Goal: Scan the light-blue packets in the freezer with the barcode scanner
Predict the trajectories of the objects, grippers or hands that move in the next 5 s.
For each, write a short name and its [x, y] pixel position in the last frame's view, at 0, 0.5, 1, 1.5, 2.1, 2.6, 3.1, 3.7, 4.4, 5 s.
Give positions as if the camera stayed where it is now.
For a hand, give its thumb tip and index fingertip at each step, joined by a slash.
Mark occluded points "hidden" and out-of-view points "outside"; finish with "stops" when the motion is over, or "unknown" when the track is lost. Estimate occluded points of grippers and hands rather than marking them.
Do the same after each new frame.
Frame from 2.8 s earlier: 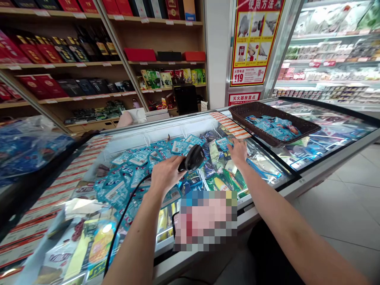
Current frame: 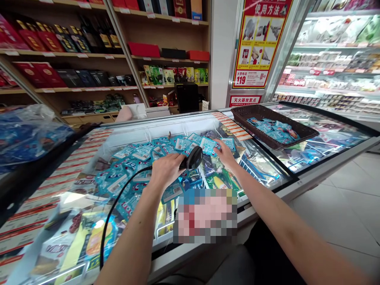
black corded barcode scanner: [193, 159] [192, 159] [187, 156] [185, 156] [188, 157] [192, 159] stops
light-blue packet: [209, 146] [215, 145] [224, 143] [231, 139] [231, 139] [231, 139] [231, 139] [231, 139] hidden hidden
light-blue packet: hidden hidden hidden [200, 150] [208, 141] [212, 142] [211, 143] [211, 143] [217, 143] [224, 143]
left hand: [184, 166]/[184, 160] [182, 166]/[183, 160] [179, 164]/[179, 157] [176, 164]/[176, 156] [179, 164]/[179, 157] [182, 166]/[183, 159] stops
right hand: [215, 148]/[212, 141] [221, 147]/[222, 139] [224, 145]/[224, 140] [199, 153]/[204, 148] [214, 144]/[214, 136] [218, 142]/[214, 137] [217, 142]/[212, 138] [217, 142]/[212, 137] [224, 142]/[220, 139] [223, 146]/[224, 142]

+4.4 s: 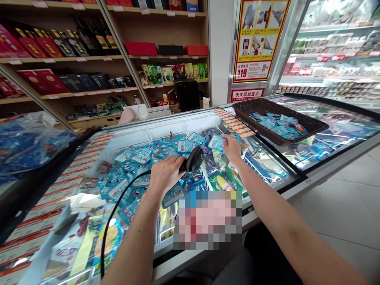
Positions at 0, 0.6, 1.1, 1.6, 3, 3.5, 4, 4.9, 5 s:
black corded barcode scanner: [193, 161] [191, 160] [186, 157] [187, 157] [190, 160] [191, 160] [192, 160] [183, 154] [182, 154]
light-blue packet: [217, 143] [224, 142] [230, 143] [230, 143] [230, 143] [230, 143] hidden hidden hidden
light-blue packet: hidden hidden [201, 147] [205, 146] [207, 141] [206, 142] [217, 140] [225, 143] [225, 143]
left hand: [184, 169]/[184, 162] [182, 168]/[182, 160] [178, 166]/[177, 158] [178, 166]/[178, 158] [181, 168]/[182, 161] [181, 169]/[182, 161] [182, 168]/[182, 160] [174, 163]/[174, 156] [174, 163]/[173, 156]
right hand: [226, 141]/[221, 137] [225, 145]/[225, 140] [205, 152]/[203, 143] [208, 149]/[210, 149] [217, 142]/[214, 133] [215, 143]/[213, 134] [224, 142]/[224, 134] [204, 152]/[200, 144] [200, 158]/[197, 152]

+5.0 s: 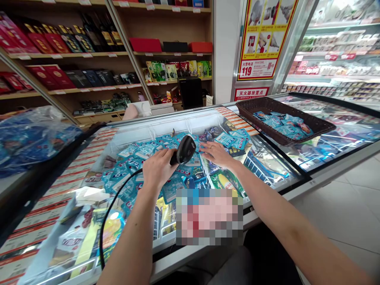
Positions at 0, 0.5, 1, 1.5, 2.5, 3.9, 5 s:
black corded barcode scanner: [185, 150] [184, 151] [190, 157] [191, 157] [191, 156] [183, 152] [186, 156]
light-blue packet: [201, 147] [204, 148] [208, 144] [209, 143] [212, 142] [227, 141] [227, 141]
light-blue packet: hidden hidden hidden hidden hidden [200, 150] [210, 152]
left hand: [176, 159]/[176, 153] [176, 160]/[176, 153] [180, 165]/[182, 156] [181, 165]/[182, 157] [182, 164]/[183, 156] [176, 161]/[174, 153] [178, 165]/[177, 157]
right hand: [203, 155]/[199, 149] [206, 154]/[207, 142] [211, 150]/[212, 138] [213, 148]/[214, 137] [216, 147]/[219, 136] [200, 155]/[201, 149] [208, 155]/[213, 142]

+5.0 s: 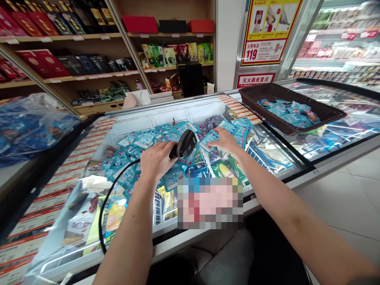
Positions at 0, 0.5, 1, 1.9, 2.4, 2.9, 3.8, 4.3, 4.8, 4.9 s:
black corded barcode scanner: [185, 145] [187, 147] [190, 148] [190, 148] [186, 145] [178, 141] [167, 137] [173, 138] [186, 147] [188, 148]
light-blue packet: [210, 141] [206, 132] [207, 131] [206, 132] [216, 131] [220, 129] [223, 131] [223, 131] hidden hidden
light-blue packet: hidden hidden hidden hidden hidden hidden [198, 145] [203, 135] [208, 131] [208, 132]
left hand: [176, 154]/[176, 146] [177, 154]/[178, 147] [180, 156]/[181, 148] [180, 156]/[181, 148] [176, 154]/[177, 146] [172, 151]/[169, 143] [163, 149]/[158, 142] [167, 150]/[165, 142] [177, 156]/[177, 148] [178, 156]/[179, 149]
right hand: [208, 145]/[213, 131] [212, 130]/[216, 124] [211, 131]/[213, 127] [210, 131]/[212, 126] [222, 131]/[227, 123] [217, 135]/[216, 137] [195, 154]/[199, 143] [206, 142]/[207, 127] [215, 128]/[213, 123] [215, 128]/[213, 123]

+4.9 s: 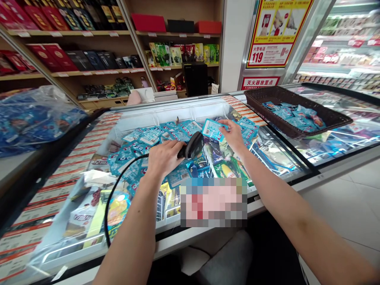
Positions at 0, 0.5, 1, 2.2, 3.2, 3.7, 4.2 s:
black corded barcode scanner: [193, 146] [194, 147] [194, 147] [180, 139] [171, 136] [172, 136] [174, 138]
light-blue packet: [214, 131] [212, 132] [211, 133] [226, 131] stops
left hand: [183, 153]/[184, 146] [184, 154]/[185, 147] [185, 154]/[185, 147] [174, 148]/[172, 140] [164, 147]/[162, 139] [165, 147]/[163, 140] [168, 147]/[165, 141]
right hand: [221, 128]/[218, 123] [219, 129]/[216, 124] [218, 129]/[215, 124] [225, 136]/[227, 131] [196, 145]/[194, 132] [194, 144]/[190, 132] [198, 141]/[198, 132]

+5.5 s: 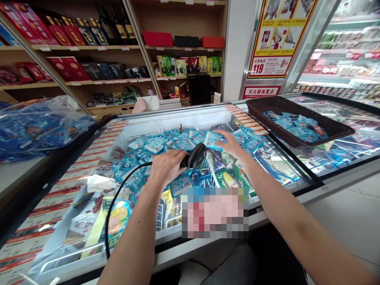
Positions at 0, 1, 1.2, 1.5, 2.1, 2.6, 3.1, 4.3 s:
black corded barcode scanner: [195, 157] [193, 153] [193, 153] [192, 152] [186, 149] [188, 151] [191, 152] [197, 157]
light-blue packet: [214, 141] [222, 136] [224, 137] [228, 137] [231, 138] hidden hidden hidden
light-blue packet: hidden hidden hidden hidden [205, 142] [211, 144] [215, 141] [214, 140]
left hand: [185, 164]/[186, 157] [184, 161]/[184, 154] [183, 161]/[184, 153] [183, 160]/[183, 153] [179, 157]/[177, 150] [181, 159]/[180, 151] [182, 160]/[182, 153] [187, 164]/[187, 158]
right hand: [216, 142]/[212, 132] [225, 138]/[224, 129] [224, 139]/[224, 133] [226, 140]/[225, 136] [210, 148]/[206, 146] [211, 146]/[215, 138] [213, 145]/[220, 132] [219, 139]/[215, 133]

